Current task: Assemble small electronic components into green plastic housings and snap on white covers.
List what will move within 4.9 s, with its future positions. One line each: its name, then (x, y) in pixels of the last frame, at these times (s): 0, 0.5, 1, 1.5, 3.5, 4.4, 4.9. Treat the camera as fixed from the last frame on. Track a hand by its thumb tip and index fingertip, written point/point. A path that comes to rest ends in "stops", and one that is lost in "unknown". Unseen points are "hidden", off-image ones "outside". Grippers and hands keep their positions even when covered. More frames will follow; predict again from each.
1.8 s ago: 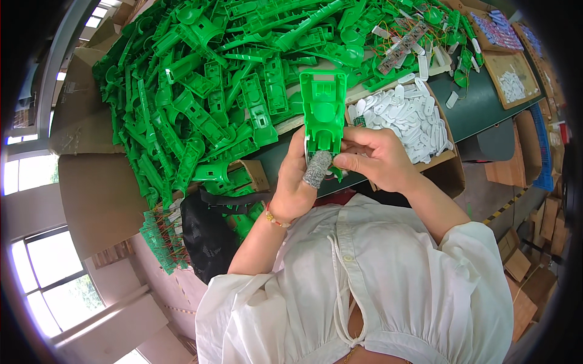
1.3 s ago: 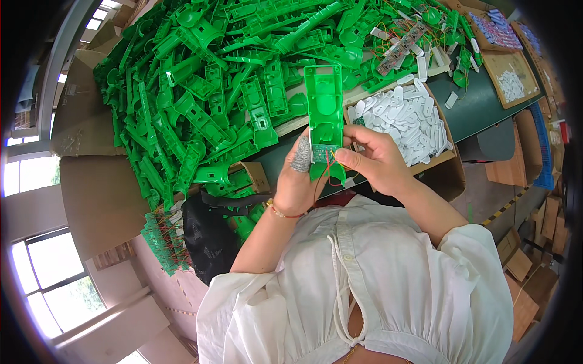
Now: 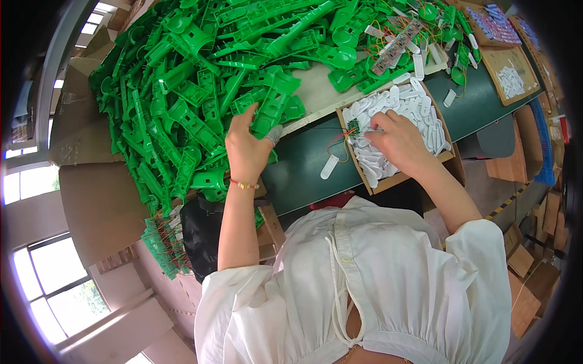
green plastic housing: (273, 103) (287, 138) (309, 121) (326, 134) (269, 130) (288, 134) (300, 131)
small white oval cover: hidden (333, 141) (316, 158) (333, 168) (268, 162) (281, 163) (289, 163)
small circuit board with wires: (353, 127) hidden hidden hidden (335, 139) (298, 183) (298, 173)
left hand: (272, 129)/(252, 104) (278, 149)/(248, 109) (324, 170)/(326, 137) (340, 182)/(331, 140) (305, 160)/(289, 136) (271, 141)/(306, 139) (265, 151)/(303, 125)
right hand: (379, 141)/(371, 134) (349, 149)/(347, 144) (323, 169)/(325, 167) (339, 175)/(335, 173) (346, 141)/(349, 136) (315, 191)/(307, 170) (320, 177)/(306, 163)

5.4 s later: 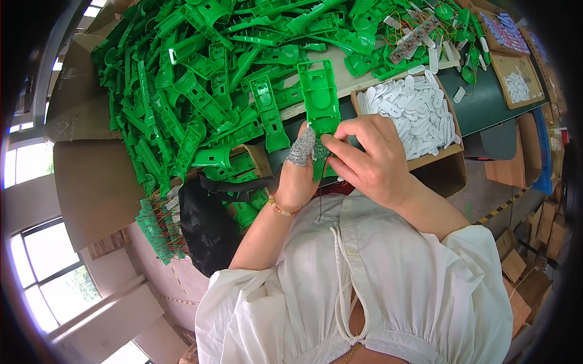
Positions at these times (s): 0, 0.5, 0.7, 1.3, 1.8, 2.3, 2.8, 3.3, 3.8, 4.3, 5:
green plastic housing: (321, 114) (324, 116) (321, 114) (342, 128) (395, 133) (401, 120) (386, 120) (424, 97) (495, 68) (450, 76) (446, 64)
small white oval cover: (310, 135) (312, 131) (309, 130) (321, 145) (354, 156) (364, 152) (353, 140) hidden hidden hidden hidden
small circuit board with wires: (321, 148) (324, 151) (323, 149) (341, 159) (348, 156) (355, 153) (362, 150) (391, 121) hidden hidden hidden
left hand: (307, 130)/(329, 114) (312, 133)/(334, 120) (306, 132)/(332, 118) (336, 157)/(343, 129) (368, 173)/(371, 125) (370, 168)/(368, 120) (355, 138)/(367, 110) (335, 120)/(341, 108) (233, 256)/(267, 140) (231, 282)/(160, 130) (169, 240)/(130, 211)
right hand: (340, 155)/(330, 137) (343, 153)/(338, 137) (340, 153)/(336, 136) (361, 165)/(368, 118) (378, 175)/(373, 151) (379, 160)/(378, 134) (373, 143)/(365, 131) (409, 100)/(402, 98) (502, 64)/(493, 64) (451, 87)/(450, 83) (437, 72)/(441, 62)

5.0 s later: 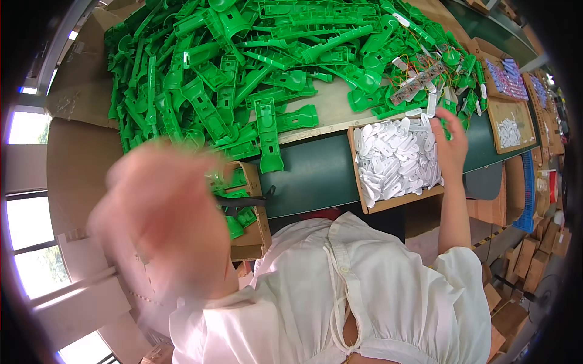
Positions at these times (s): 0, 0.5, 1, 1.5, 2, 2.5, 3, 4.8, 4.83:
green plastic housing: (268, 134) (288, 116) (301, 123) (308, 138) (300, 142) (100, 259) (229, 253) hidden hidden
small white oval cover: hidden hidden hidden hidden (378, 151) (401, 153) (364, 124) (342, 185) (340, 185)
left hand: (201, 230)/(163, 197) (280, 144)/(274, 129) (298, 134)/(315, 134) (284, 142)/(321, 152) (302, 160)/(308, 151) (114, 253)/(106, 252) (235, 251)/(232, 252) (119, 229)/(113, 227) (121, 225)/(113, 221)
right hand: (434, 119)/(439, 110) (387, 152)/(387, 140) (391, 147)/(391, 142) (385, 155)/(386, 152) (378, 158)/(384, 158) (400, 146)/(402, 144) (364, 126)/(367, 124) (345, 190)/(348, 188) (343, 190)/(346, 188)

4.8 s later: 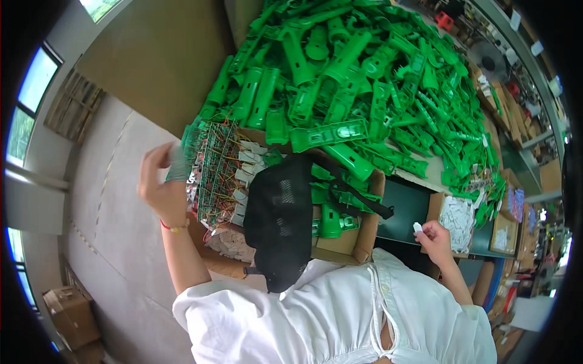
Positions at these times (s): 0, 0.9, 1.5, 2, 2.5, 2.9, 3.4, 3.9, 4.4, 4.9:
green plastic housing: (329, 136) (417, 195) (431, 203) (422, 208) (433, 208) (420, 215) (398, 187) (421, 158) (430, 149) (409, 172)
small white oval cover: (418, 228) (449, 213) (462, 215) (461, 219) (441, 227) (426, 234) (415, 202) (440, 190) (446, 185) (438, 191)
circuit board strip with wires: (480, 185) (480, 185) (480, 185) (480, 185) (480, 185) (480, 185) (480, 186) (503, 194) (478, 198) (478, 228)
left hand: (172, 150)/(164, 137) (416, 194)/(427, 194) (421, 207)/(451, 177) (420, 210)/(440, 192) (446, 240)/(436, 201) (412, 242)/(435, 207) (424, 213)/(419, 197) (452, 206)/(449, 183) (460, 198)/(460, 179) (427, 159)/(437, 179)
right hand: (419, 233)/(422, 232) (453, 213)/(450, 208) (467, 217)/(463, 215) (464, 222)/(461, 221) (446, 230)/(443, 230) (432, 236)/(431, 239) (473, 196)/(473, 186) (497, 195)/(505, 184) (468, 207)/(473, 200) (464, 235)/(468, 219)

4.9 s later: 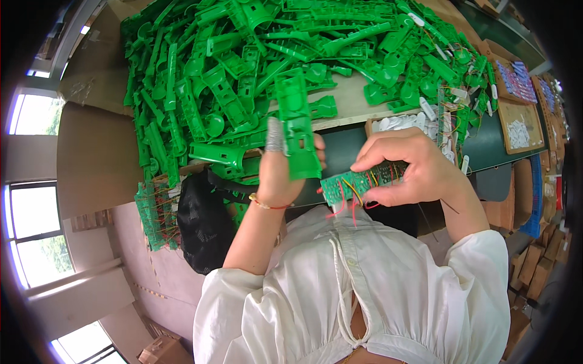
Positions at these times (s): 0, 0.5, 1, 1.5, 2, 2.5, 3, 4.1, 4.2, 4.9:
green plastic housing: (297, 126) (314, 128) (323, 138) (322, 142) (311, 127) (336, 127) (340, 130) (330, 136) (330, 136) (324, 137)
small white oval cover: (301, 145) (302, 154) (309, 160) (307, 152) (299, 141) (316, 144) (319, 152) (316, 150) (316, 150) (311, 157)
circuit board strip with wires: (369, 179) (362, 166) (364, 170) (365, 165) (400, 163) (393, 145) stops
small circuit board with wires: (333, 189) (315, 163) (322, 167) (324, 165) (316, 157) hidden hidden (326, 156) (326, 156) (320, 162)
left hand: (264, 119)/(310, 124) (283, 138)/(318, 125) (286, 145)/(318, 124) (320, 154)/(328, 142) (310, 145)/(314, 134) (329, 151)/(332, 131) (335, 160)/(336, 134) (315, 156)/(328, 142) (316, 157)/(329, 142) (311, 153)/(333, 145)
right hand: (372, 187)/(362, 163) (351, 170)/(349, 157) (354, 178)/(356, 166) (346, 174)/(342, 158) (353, 156)/(353, 148) (341, 159)/(334, 146) (345, 169)/(339, 143) (337, 169)/(338, 152) (337, 169)/(339, 153) (334, 177)/(333, 161)

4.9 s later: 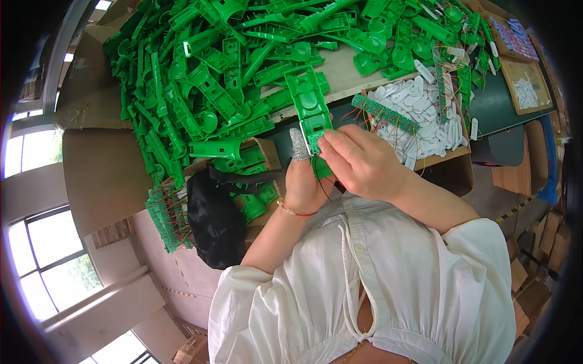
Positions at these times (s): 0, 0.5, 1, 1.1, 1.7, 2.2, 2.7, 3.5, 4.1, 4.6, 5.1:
green plastic housing: (312, 116) (312, 120) (317, 127) (318, 126) (316, 129) (295, 134) (298, 130) stops
green plastic housing: (281, 99) (281, 99) (281, 99) (281, 99) (281, 99) (281, 99) (300, 73) (331, 117) (345, 95) (337, 111) (339, 117)
small white oval cover: (305, 138) (305, 145) (303, 151) (304, 150) (302, 150) (291, 141) hidden hidden hidden hidden hidden
small white oval cover: hidden hidden hidden hidden hidden hidden hidden (422, 70) (375, 131) (343, 139) (342, 150)
small circuit board with wires: (315, 142) (313, 152) (314, 156) (314, 156) (317, 156) (304, 150) hidden hidden hidden hidden hidden
left hand: (304, 134)/(328, 122) (303, 146)/(322, 136) (301, 154)/(323, 130) (301, 156)/(324, 132) (298, 153)/(329, 140) (291, 142)/(308, 143) (320, 147)/(281, 122) (339, 143)/(336, 121) (364, 140)/(353, 112) (354, 164)/(336, 106) (353, 167)/(337, 114)
right hand: (332, 156)/(328, 139) (330, 163)/(329, 154) (330, 168)/(330, 155) (329, 169)/(329, 158) (342, 153)/(342, 127) (336, 114)/(332, 85) (340, 95)/(338, 67) (407, 99)/(401, 79) (379, 134)/(378, 111) (349, 144)/(352, 143) (346, 157)/(352, 157)

